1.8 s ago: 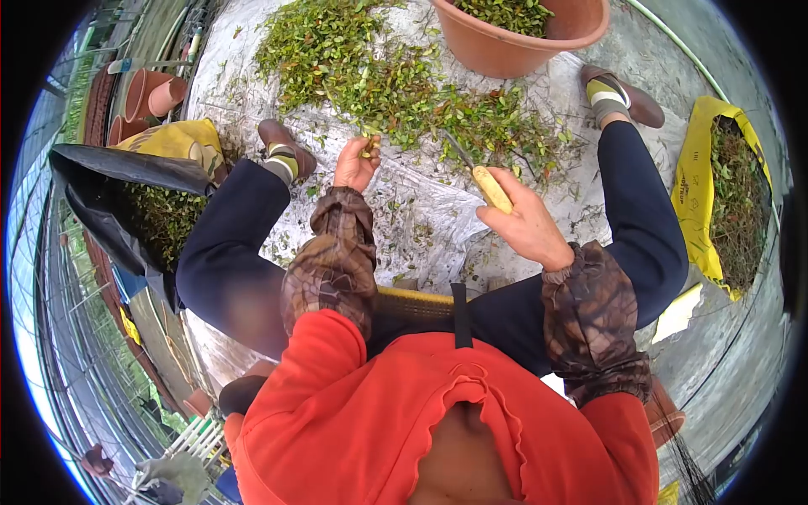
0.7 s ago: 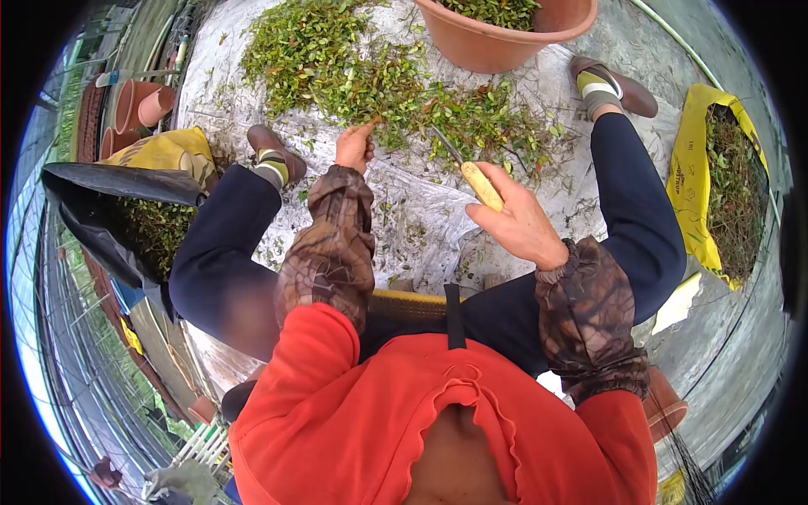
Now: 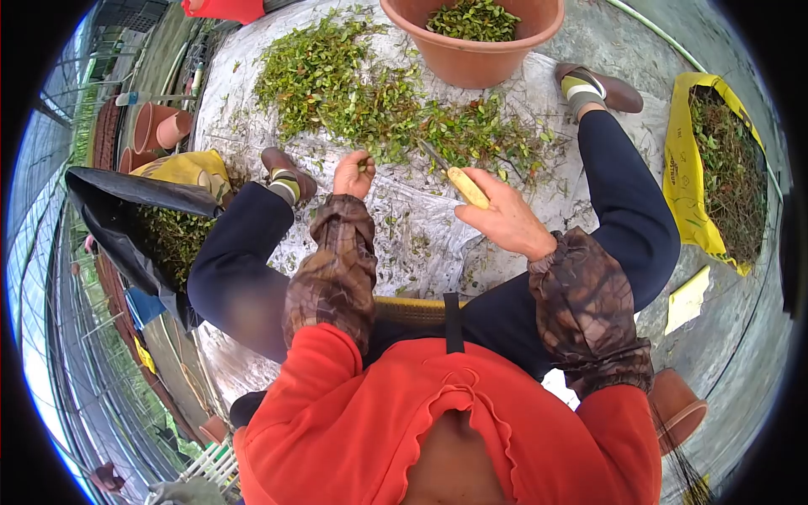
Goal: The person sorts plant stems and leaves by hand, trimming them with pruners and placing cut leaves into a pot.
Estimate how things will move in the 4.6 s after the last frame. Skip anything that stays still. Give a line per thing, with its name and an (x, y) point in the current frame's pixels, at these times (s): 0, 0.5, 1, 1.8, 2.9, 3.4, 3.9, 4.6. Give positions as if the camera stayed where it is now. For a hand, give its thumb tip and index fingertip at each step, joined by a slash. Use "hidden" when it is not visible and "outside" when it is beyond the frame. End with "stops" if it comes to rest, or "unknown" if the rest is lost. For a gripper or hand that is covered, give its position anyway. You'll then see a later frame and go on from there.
yellow-handled pruners: (456, 175) (457, 175) (463, 171) (482, 152) (466, 172) (481, 157) (491, 150) (478, 158)
small leafy sprig: hidden hidden hidden hidden (412, 175) (413, 131) hidden hidden
left hand: (365, 149)/(360, 150) (386, 140)/(391, 134) (424, 138)/(418, 132) (417, 167)/(412, 174) (418, 154)/(417, 154) (418, 125)/(417, 124) (370, 65)/(378, 61) (398, 144)/(400, 144)
right hand: (461, 209)/(462, 172) (461, 209)/(463, 176) (470, 201)/(474, 170) (475, 176)/(483, 153) (476, 202)/(476, 168) (489, 183)/(490, 155) (497, 180)/(500, 151) (484, 186)/(487, 156)

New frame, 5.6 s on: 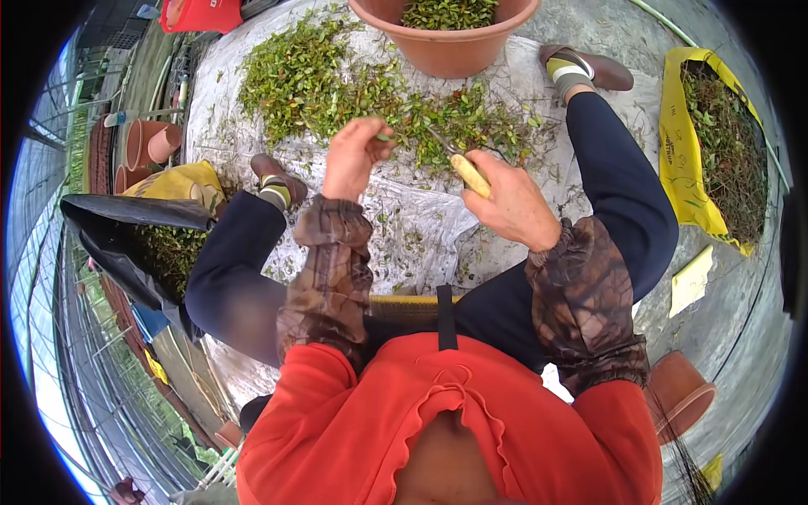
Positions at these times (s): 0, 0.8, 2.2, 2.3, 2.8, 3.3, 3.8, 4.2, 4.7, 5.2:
yellow-handled pruners: (460, 163) (462, 155) (510, 25) (517, 30) (516, 70) (498, 111) (488, 112) (489, 108) (489, 107) (492, 139)
left hand: (375, 119)/(382, 123) (414, 97)/(403, 102) (442, 89)/(446, 90) (424, 124)/(418, 113) (422, 109)/(422, 111) (392, 121)/(391, 113) (458, 135)/(445, 120) (383, 132)/(381, 132) (402, 125)/(397, 120) (384, 129)/(378, 120)
right hand: (474, 190)/(475, 164) (476, 180)/(478, 148) (519, 47)/(518, 18) (526, 63)/(523, 28) (532, 102)/(524, 58) (524, 139)/(512, 101) (513, 134)/(498, 96) (512, 130)/(499, 94) (516, 128)/(507, 101) (517, 155)/(513, 135)

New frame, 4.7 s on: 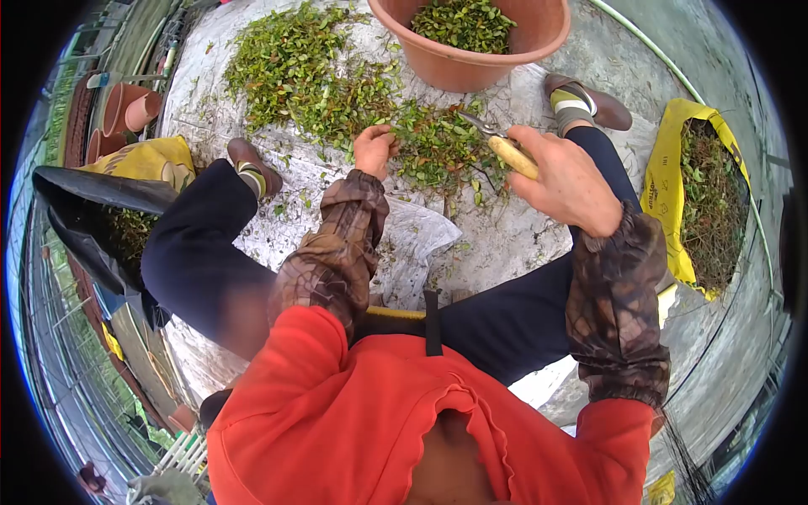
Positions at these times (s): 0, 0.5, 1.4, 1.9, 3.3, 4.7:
yellow-handled pruners: (499, 145) (491, 173) (482, 199) (412, 132) (424, 172) (406, 163)
left hand: (393, 134)/(389, 127) (376, 138)/(371, 126) (346, 142)/(339, 135) (365, 133)/(359, 121) (309, 101)/(309, 103) (286, 89)/(287, 88)
right hand: (522, 173)/(518, 143) (512, 193)/(512, 171) (507, 250)/(501, 187) (418, 155)/(418, 143) (422, 190)/(424, 169) (405, 186)/(407, 163)

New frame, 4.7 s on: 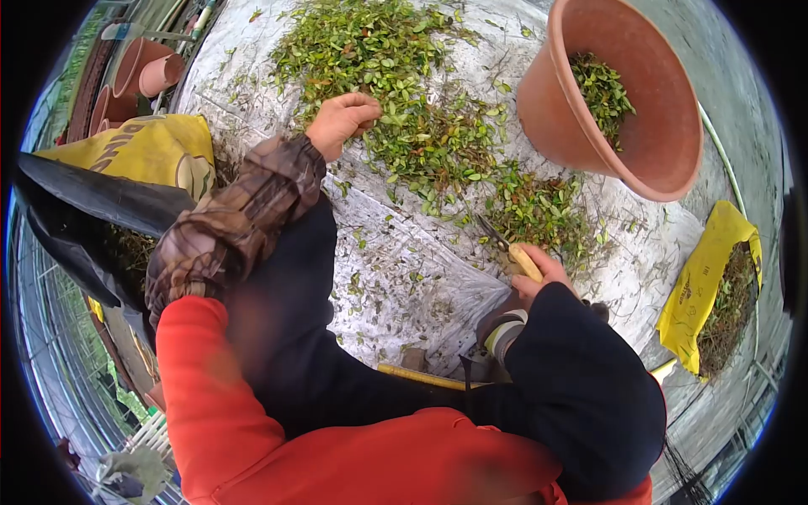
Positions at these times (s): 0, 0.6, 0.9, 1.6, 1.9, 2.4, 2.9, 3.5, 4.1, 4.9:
yellow-handled pruners: (514, 254) (631, 195) (651, 198) (584, 247) (574, 244) (571, 248) (537, 235) (548, 228) (552, 231) (541, 235)
green leafy stem cutting: (385, 115) (637, 99) hidden hidden hidden hidden hidden hidden hidden hidden
left hand: (376, 109)/(377, 106) (606, 99)/(609, 86) (631, 119)/(628, 107) (395, 94)/(407, 92) (392, 95)/(404, 83) (412, 81)/(412, 80) (457, 87)/(450, 87) (476, 89)/(474, 88) (451, 200)/(474, 197) (403, 122)/(407, 114)
right hand: (511, 282)/(512, 250) (625, 243)/(628, 184) (647, 238)/(655, 197) (581, 296)/(586, 240) (571, 293)/(575, 236) (567, 296)/(572, 242) (538, 274)/(537, 232) (548, 266)/(548, 224) (550, 266)/(551, 229) (540, 270)/(541, 233)

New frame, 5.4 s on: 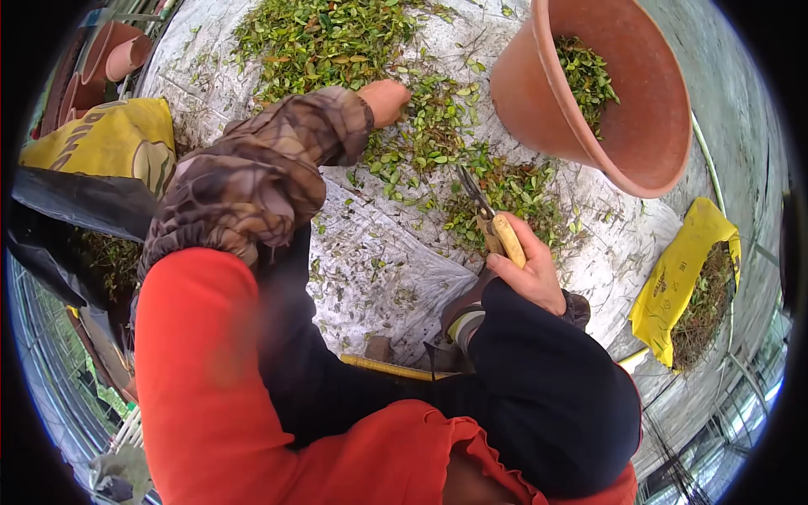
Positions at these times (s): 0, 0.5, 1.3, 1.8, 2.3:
yellow-handled pruners: (494, 222) (494, 217) (485, 208) (486, 207) (474, 235)
left hand: (401, 115)/(398, 106) (426, 100)/(426, 95) (464, 124)/(460, 120) (477, 136)/(473, 133) (456, 134)/(454, 137)
right hand: (491, 261)/(494, 217) (490, 253)/(495, 212) (483, 242)/(490, 202) (485, 239)/(490, 202) (482, 263)/(481, 228)

